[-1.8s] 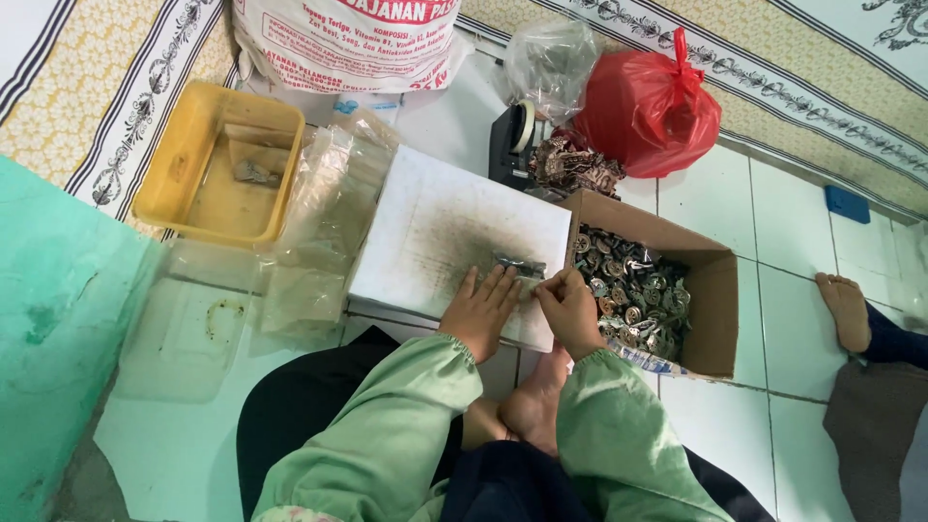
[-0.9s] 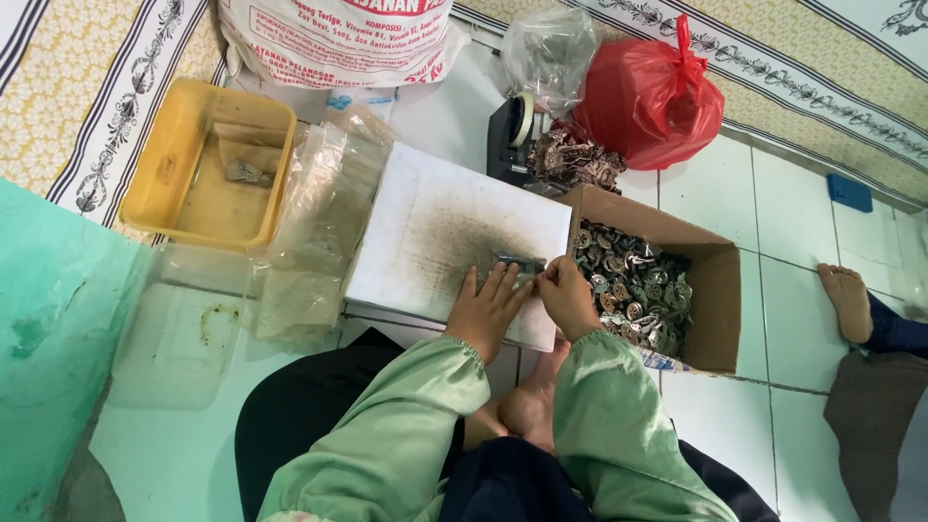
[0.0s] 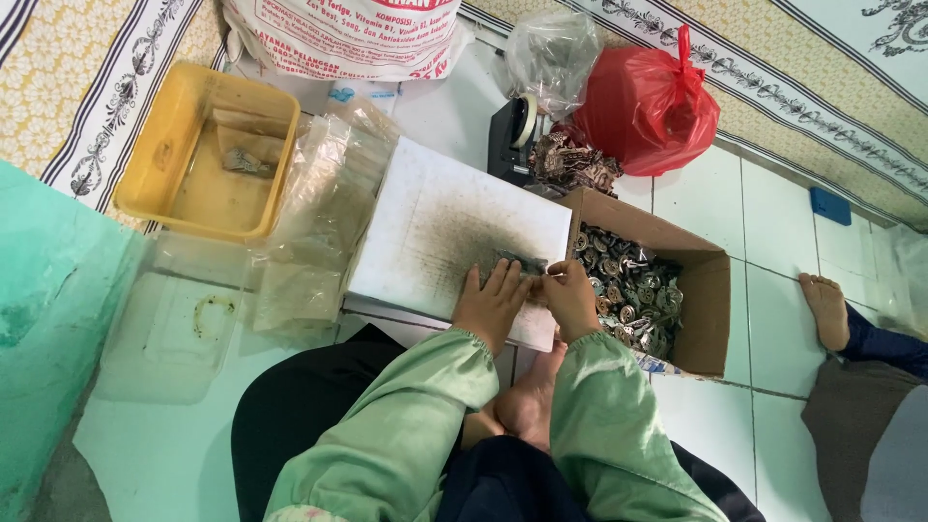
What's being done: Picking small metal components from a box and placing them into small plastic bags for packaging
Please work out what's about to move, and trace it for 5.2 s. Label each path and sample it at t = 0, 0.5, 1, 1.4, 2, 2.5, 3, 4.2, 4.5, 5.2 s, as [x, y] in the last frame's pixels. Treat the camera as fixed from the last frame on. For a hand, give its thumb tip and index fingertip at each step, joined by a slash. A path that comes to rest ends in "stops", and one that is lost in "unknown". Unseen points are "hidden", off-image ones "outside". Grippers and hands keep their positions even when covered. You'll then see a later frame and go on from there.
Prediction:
small clear plastic bag of dark metal parts: [522, 265] [522, 261] [520, 262] [521, 261] [518, 264] [520, 264] [518, 264] [516, 267] [511, 274] [500, 280]
left hand: [492, 322]/[527, 278] [491, 319]/[527, 275] [497, 316]/[524, 282] [493, 320]/[521, 276] [487, 327]/[520, 281] [490, 336]/[514, 287] [493, 338]/[510, 291] [504, 289]/[501, 289] [503, 295]/[499, 298] [487, 331]/[508, 298]
right hand: [544, 277]/[548, 272] [546, 287]/[547, 269] [514, 307]/[531, 264] [519, 315]/[540, 269] [506, 321]/[522, 273] [515, 325]/[529, 281] [514, 316]/[530, 276] [511, 311]/[523, 276] [512, 304]/[519, 284] [482, 350]/[507, 308]

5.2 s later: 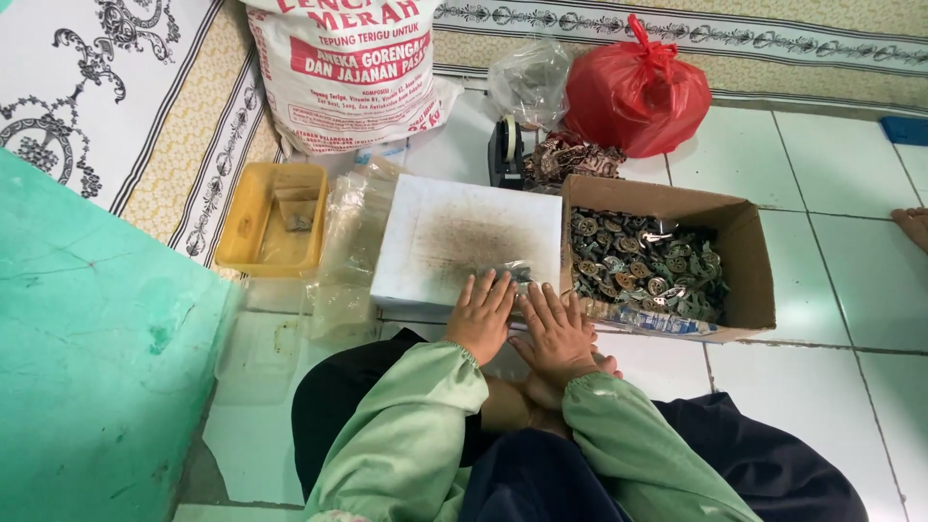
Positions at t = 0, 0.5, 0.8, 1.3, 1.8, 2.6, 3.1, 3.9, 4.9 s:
small clear plastic bag of dark metal parts: [506, 274] [500, 281] [497, 280] [503, 280] [507, 279] [513, 284] [505, 283] [522, 336] [510, 286]
left hand: [506, 319]/[514, 286] [489, 329]/[509, 288] [491, 336]/[508, 289] [495, 314]/[515, 279] [505, 313]/[505, 288] [510, 311]/[514, 276] [503, 305]/[495, 305] [507, 336]/[506, 332] [482, 289]/[478, 271]
right hand: [514, 340]/[522, 296] [510, 340]/[520, 293] [508, 341]/[517, 293] [503, 344]/[516, 294] [512, 331]/[522, 286] [513, 331]/[516, 294] [515, 327]/[525, 294] [531, 352]/[527, 330] [525, 296]/[528, 273]

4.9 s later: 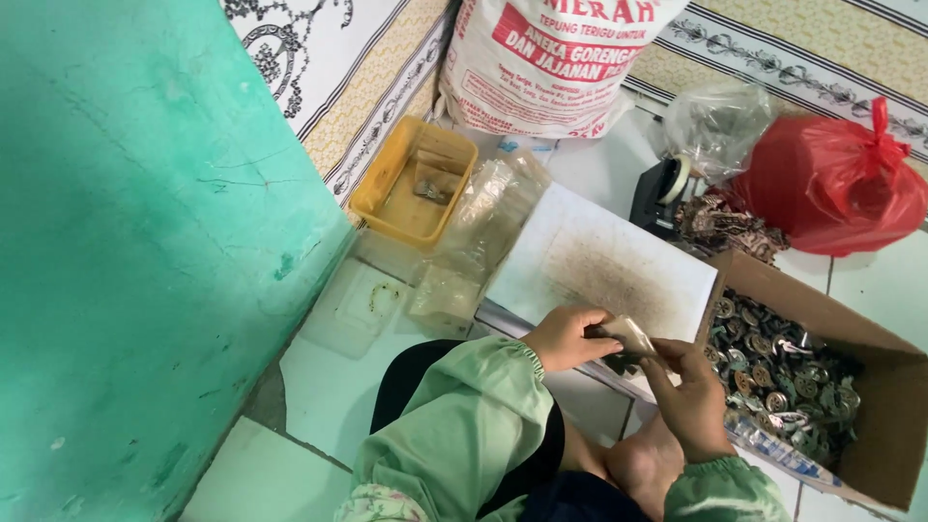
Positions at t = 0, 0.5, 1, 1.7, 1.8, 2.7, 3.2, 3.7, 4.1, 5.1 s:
small clear plastic bag of dark metal parts: [621, 345] [500, 216] [430, 202] [423, 199] stops
left hand: [612, 348]/[611, 326] [468, 227]/[443, 215] [378, 208]/[394, 203] [538, 237]/[534, 216] [594, 303]/[588, 276] [596, 476]/[598, 451] outside [580, 495]/[562, 477] [592, 483]/[576, 468] [613, 382]/[624, 351]
right hand: [647, 368]/[656, 344] [522, 220]/[524, 209] [442, 192]/[443, 192] [528, 309]/[530, 288] [564, 345]/[568, 320] [633, 445]/[675, 437] outside/[679, 508] [558, 519]/[581, 474] [658, 472]/[662, 440] [650, 412]/[659, 403]

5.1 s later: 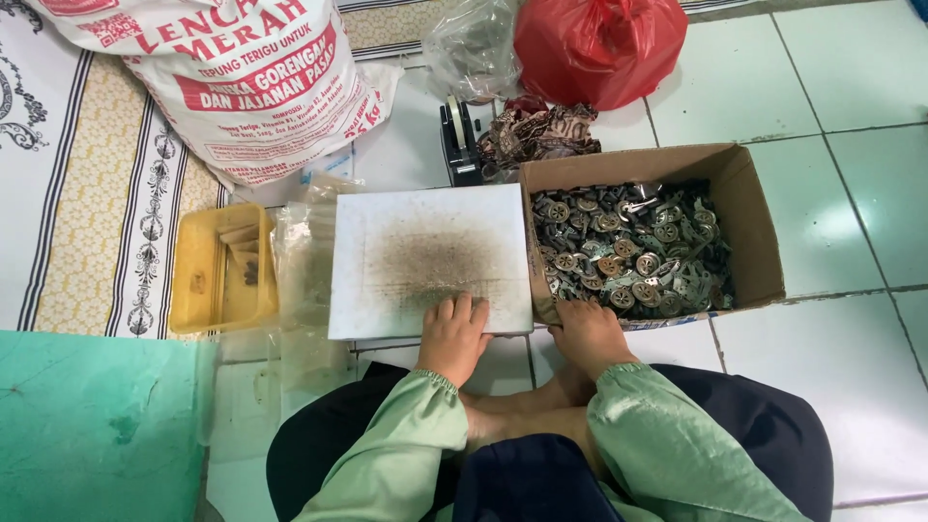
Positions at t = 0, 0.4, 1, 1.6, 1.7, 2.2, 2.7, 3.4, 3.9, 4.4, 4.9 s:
left hand: [490, 334]/[484, 301] [495, 337]/[490, 301] [525, 372]/[543, 339] [523, 369]/[545, 338] [524, 368]/[546, 337] [524, 366]/[544, 338] [534, 393]/[534, 366] [316, 423]/[317, 417] [231, 401]/[226, 387] [236, 393]/[235, 380] [227, 391]/[239, 373]
right hand: [557, 328]/[563, 313] [557, 325]/[561, 315] [549, 343]/[553, 318] [547, 337]/[553, 315] [548, 338]/[553, 315] [547, 340]/[553, 312] [536, 353]/[528, 319] [379, 408]/[369, 395] [300, 359]/[287, 327] [276, 358]/[278, 326] [281, 325]/[285, 307]

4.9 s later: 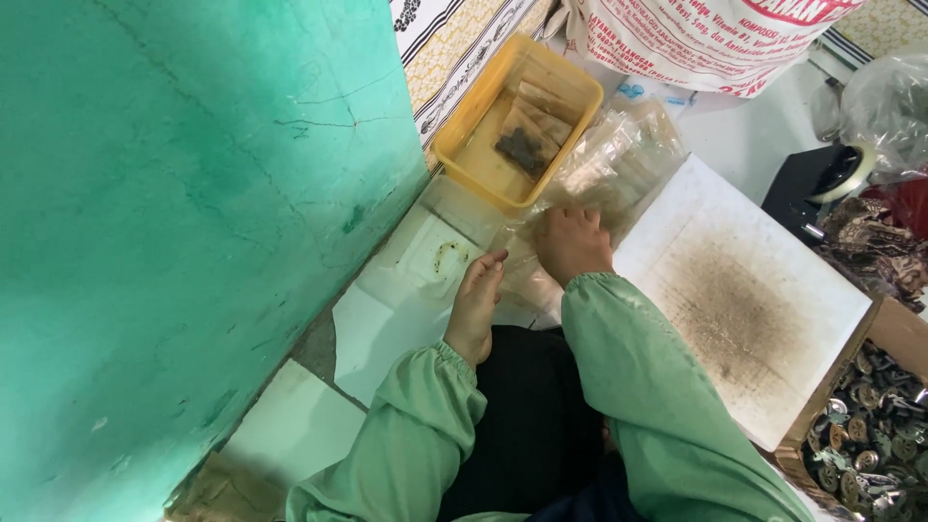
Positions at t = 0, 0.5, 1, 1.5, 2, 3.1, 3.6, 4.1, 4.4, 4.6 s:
empty clear plastic bag: [525, 261] [525, 272] [599, 333] [675, 432] [715, 429] [607, 281] [588, 260] [604, 254] stops
left hand: [501, 262]/[507, 251] [530, 275]/[500, 234] [568, 327]/[582, 295] [637, 404]/[644, 400] [649, 399]/[643, 391] [551, 301]/[550, 272] [570, 296]/[567, 287] [641, 390]/[634, 376] outside/[748, 505] outside
right hand: [545, 236]/[553, 222] [550, 271]/[549, 267] [638, 368]/[648, 370] [713, 471]/[717, 472] [783, 469]/[789, 471] [681, 278]/[692, 275] [611, 240]/[621, 220] [633, 393]/[643, 377] outside/[738, 511] outside/[779, 521]

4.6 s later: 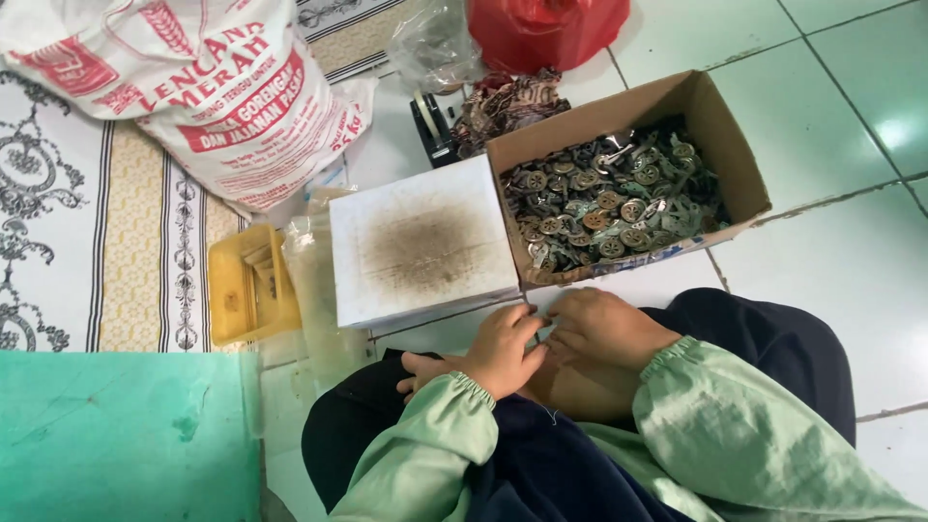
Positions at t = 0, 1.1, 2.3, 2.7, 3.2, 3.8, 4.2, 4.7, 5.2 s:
small flat metal component: hidden hidden hidden hidden [581, 225] [454, 259] [437, 232] [436, 226] [455, 230]
left hand: [546, 346]/[543, 323] [570, 274]/[571, 267] [589, 251]/[583, 245] [578, 246]/[571, 249] [561, 260]/[561, 234] [437, 269]/[435, 266] [442, 260]/[434, 237] [454, 261]/[442, 236] [560, 259]/[559, 238]
right hand: [557, 335]/[553, 315] [622, 234]/[610, 227] [619, 233]/[616, 223] [623, 232]/[621, 228] [588, 222]/[584, 213] [480, 255]/[468, 248] [461, 231]/[448, 224] [454, 225]/[446, 221] [654, 212]/[646, 197]

